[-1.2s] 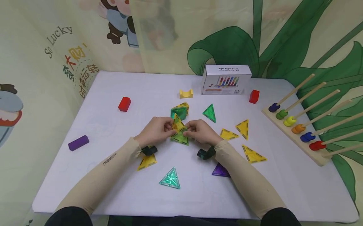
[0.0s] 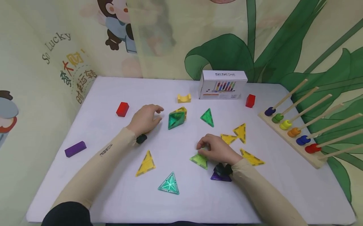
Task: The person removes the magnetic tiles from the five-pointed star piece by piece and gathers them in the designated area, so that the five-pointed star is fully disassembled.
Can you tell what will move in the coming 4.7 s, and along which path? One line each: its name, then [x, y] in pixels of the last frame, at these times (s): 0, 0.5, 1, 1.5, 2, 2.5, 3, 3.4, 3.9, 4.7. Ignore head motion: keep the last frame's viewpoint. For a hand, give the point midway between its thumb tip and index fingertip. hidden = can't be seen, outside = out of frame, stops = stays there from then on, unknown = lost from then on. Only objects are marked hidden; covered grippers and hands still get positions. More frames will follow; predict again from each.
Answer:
green triangular magnetic tile: [178, 117] [179, 118] [182, 122] [185, 120] [185, 114] stops
teal triangular magnetic tile: [174, 122] [176, 127] [179, 132] [181, 132] [176, 136] [178, 136] [178, 136] [178, 136] [181, 136] [182, 140]
yellow triangular magnetic tile: [181, 110] [178, 112] [174, 117] [174, 118] [172, 121] [172, 123] [172, 122] stops
left hand: [161, 116] [174, 119] [174, 129] [174, 131] [170, 133] [169, 133] [171, 131] [172, 132] [170, 128] [172, 126]
right hand: [198, 151] [189, 134] [182, 126] [185, 126] [187, 116] [180, 124] [175, 126] [174, 127] [178, 126] [178, 132]

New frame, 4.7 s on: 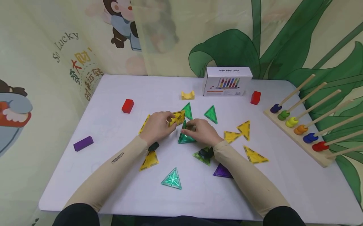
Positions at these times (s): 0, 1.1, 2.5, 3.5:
green triangular magnetic tile: hidden [140, 142] [133, 155] [133, 155]
yellow triangular magnetic tile: [178, 118] [176, 119] [174, 119] [171, 124]
yellow triangular magnetic tile: [180, 120] [179, 119] [176, 129] [203, 130]
left hand: [175, 122] [139, 135] [171, 126] [167, 127]
right hand: [182, 129] [181, 137] [177, 125] [204, 134]

